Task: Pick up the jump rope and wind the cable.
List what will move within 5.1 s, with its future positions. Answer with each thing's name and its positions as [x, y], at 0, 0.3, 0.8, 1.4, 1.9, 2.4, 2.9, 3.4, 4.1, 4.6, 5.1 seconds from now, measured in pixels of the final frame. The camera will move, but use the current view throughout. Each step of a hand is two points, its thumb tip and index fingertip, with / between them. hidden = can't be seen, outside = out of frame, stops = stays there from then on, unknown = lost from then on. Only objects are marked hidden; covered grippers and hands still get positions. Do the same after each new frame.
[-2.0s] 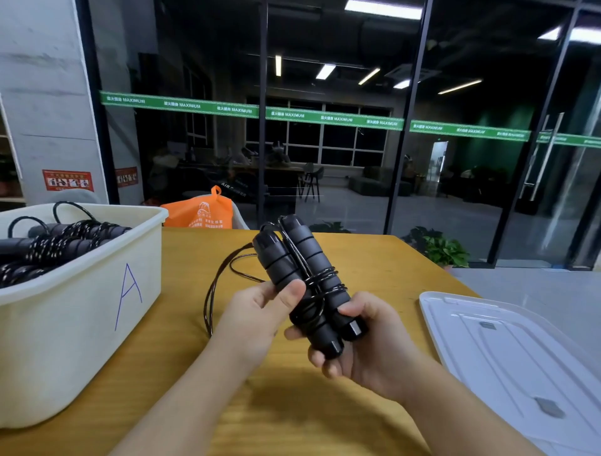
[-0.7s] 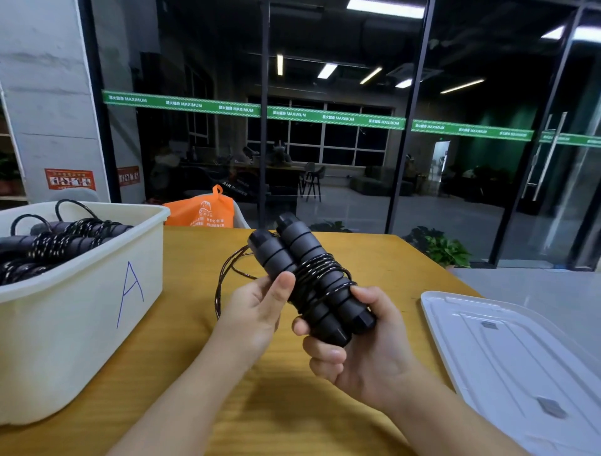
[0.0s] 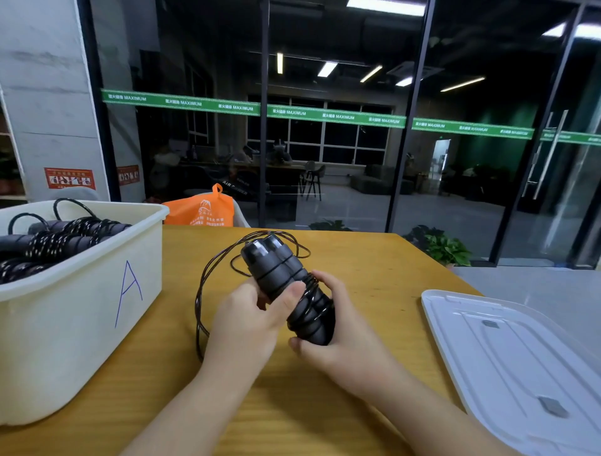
black jump rope with foam handles: [294, 290] [302, 295] [309, 285] [301, 289] [286, 303] [299, 302] [301, 293] [299, 296] [288, 297] [305, 297] [316, 284]
left hand: [305, 276]/[289, 294] [300, 282]/[281, 301] [289, 276]/[283, 290] [286, 271]/[290, 280] [284, 272]/[273, 306] [291, 281]/[269, 305] [286, 281]/[260, 296] [282, 288]/[281, 295] [288, 268]/[279, 292] [299, 279]/[292, 283] [292, 267]/[294, 280]
right hand: [286, 338]/[304, 268] [307, 337]/[294, 295] [337, 308]/[292, 307] [323, 297]/[299, 292] [271, 352]/[297, 265] [292, 351]/[296, 280] [295, 341]/[281, 285] [323, 324]/[280, 307] [273, 347]/[295, 267] [294, 347]/[292, 279] [326, 329]/[300, 302]

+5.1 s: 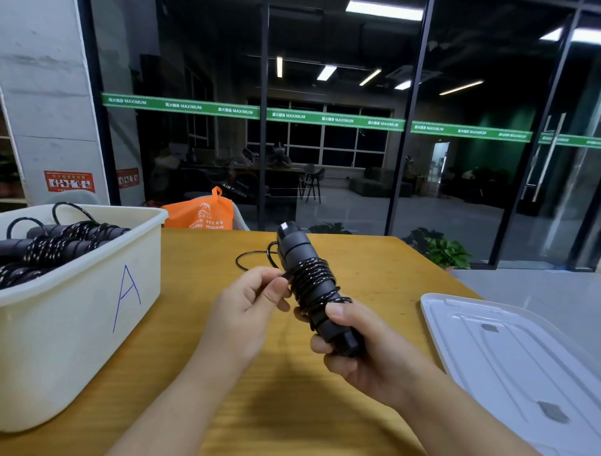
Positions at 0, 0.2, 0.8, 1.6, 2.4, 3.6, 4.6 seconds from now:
black jump rope with foam handles: [315, 289] [316, 285] [307, 289] [309, 292] [310, 297] [294, 304] [319, 303]
left hand: [290, 271]/[293, 285] [288, 274]/[282, 282] [278, 276]/[287, 289] [296, 282]/[290, 289] [281, 264]/[292, 295] [298, 283]/[275, 294] [297, 284]/[296, 292]
right hand: [324, 334]/[299, 306] [339, 327]/[295, 305] [328, 291]/[290, 296] [291, 341]/[319, 251] [338, 336]/[292, 320] [278, 353]/[316, 255] [313, 338]/[308, 280]

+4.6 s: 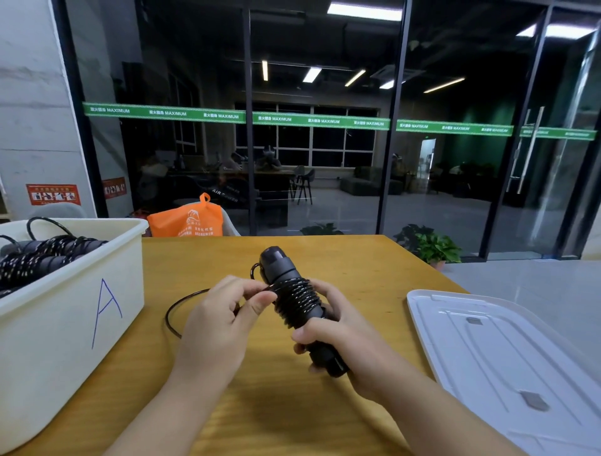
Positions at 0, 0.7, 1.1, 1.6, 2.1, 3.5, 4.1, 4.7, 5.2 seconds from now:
black jump rope with foam handles: [300, 307] [289, 300] [291, 311] [300, 311] [279, 321] [287, 318] [289, 331] [290, 334] [277, 346]
left hand: [276, 289]/[276, 297] [266, 282]/[267, 283] [293, 294]/[276, 302] [265, 283]/[279, 287] [270, 276]/[253, 303] [265, 279]/[270, 287] [257, 275]/[289, 285] unknown
right hand: [294, 343]/[289, 284] [300, 301]/[293, 277] [267, 352]/[295, 256] [322, 329]/[264, 314] [279, 325]/[283, 267] [291, 306]/[305, 250] [292, 305]/[276, 267] [295, 296]/[287, 267] [280, 304]/[271, 287]

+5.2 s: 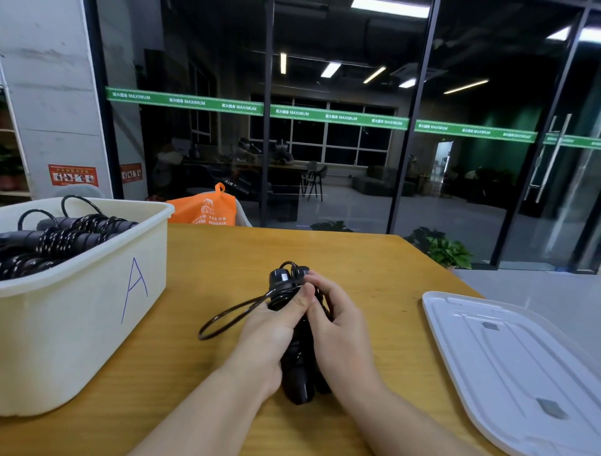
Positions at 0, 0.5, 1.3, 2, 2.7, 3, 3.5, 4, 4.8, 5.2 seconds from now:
black jump rope with foam handles: [299, 334] [298, 337] [292, 340] [299, 336] [299, 331] [293, 336] [300, 340] [282, 330] [290, 330] [291, 327]
left hand: [314, 297]/[317, 302] [313, 297]/[308, 309] [278, 278]/[291, 312] [321, 290]/[314, 301] [305, 277]/[311, 298] [302, 281]/[305, 306] [305, 283]/[309, 309] [283, 272]/[283, 302] [293, 271]/[289, 298] [290, 270]/[287, 296]
right hand: [303, 294]/[296, 276] [354, 282]/[345, 297] [370, 281]/[397, 275] [323, 294]/[317, 289] [319, 289]/[308, 289] [353, 269]/[361, 231] [310, 302]/[328, 239] [313, 301]/[335, 238] [323, 289]/[316, 252] [325, 300]/[319, 246]

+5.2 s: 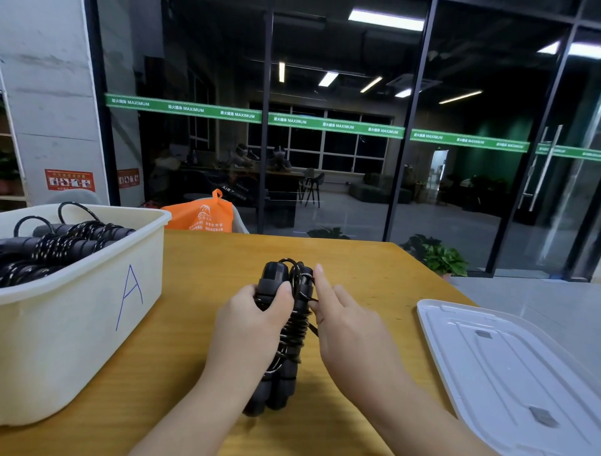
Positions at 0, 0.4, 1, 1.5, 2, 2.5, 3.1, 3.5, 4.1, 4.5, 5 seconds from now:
left hand: [285, 278]/[282, 305] [294, 292]/[295, 316] [302, 291]/[302, 310] [289, 271]/[294, 309] [291, 272]/[296, 311] [282, 269]/[295, 309] [274, 262]/[275, 310] [278, 263]/[274, 310] [291, 285]/[288, 303] [291, 279]/[287, 298] [294, 281]/[275, 300]
right hand: [319, 308]/[314, 255] [314, 302]/[314, 284] [316, 304]/[306, 285] [323, 290]/[308, 274] [325, 291]/[312, 278] [315, 298]/[294, 279] [313, 296]/[305, 276] [316, 293]/[304, 288] [311, 298]/[301, 287] [319, 293]/[301, 287] [306, 302]/[287, 257]

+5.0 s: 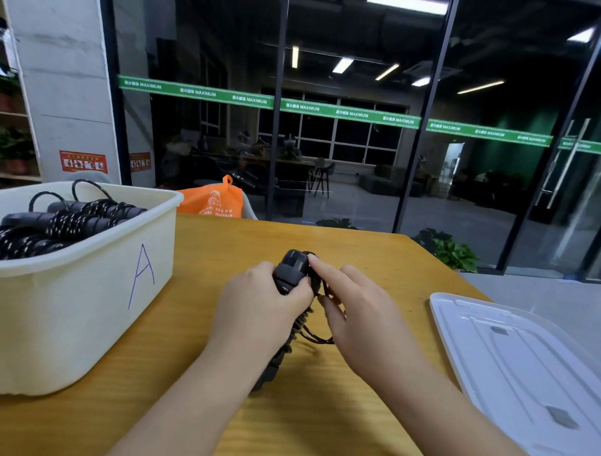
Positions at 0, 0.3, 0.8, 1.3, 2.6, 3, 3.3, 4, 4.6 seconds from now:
black jump rope with foam handles: [290, 317] [286, 319] [281, 324] [297, 329] [311, 310] [315, 310] [312, 312] [297, 313] [290, 312]
left hand: [308, 267]/[288, 285] [305, 271]/[285, 288] [302, 271]/[293, 291] [298, 255]/[311, 297] [313, 259]/[311, 283] [334, 277]/[325, 276] [324, 275]/[317, 281] [317, 278]/[319, 283] [301, 271]/[309, 282]
right hand: [319, 289]/[302, 242] [304, 308]/[301, 260] [303, 302]/[308, 275] [328, 275]/[319, 268] [325, 269]/[330, 278] [341, 280]/[339, 290] [339, 274]/[335, 289] [335, 268]/[343, 257] [332, 287]/[347, 230]

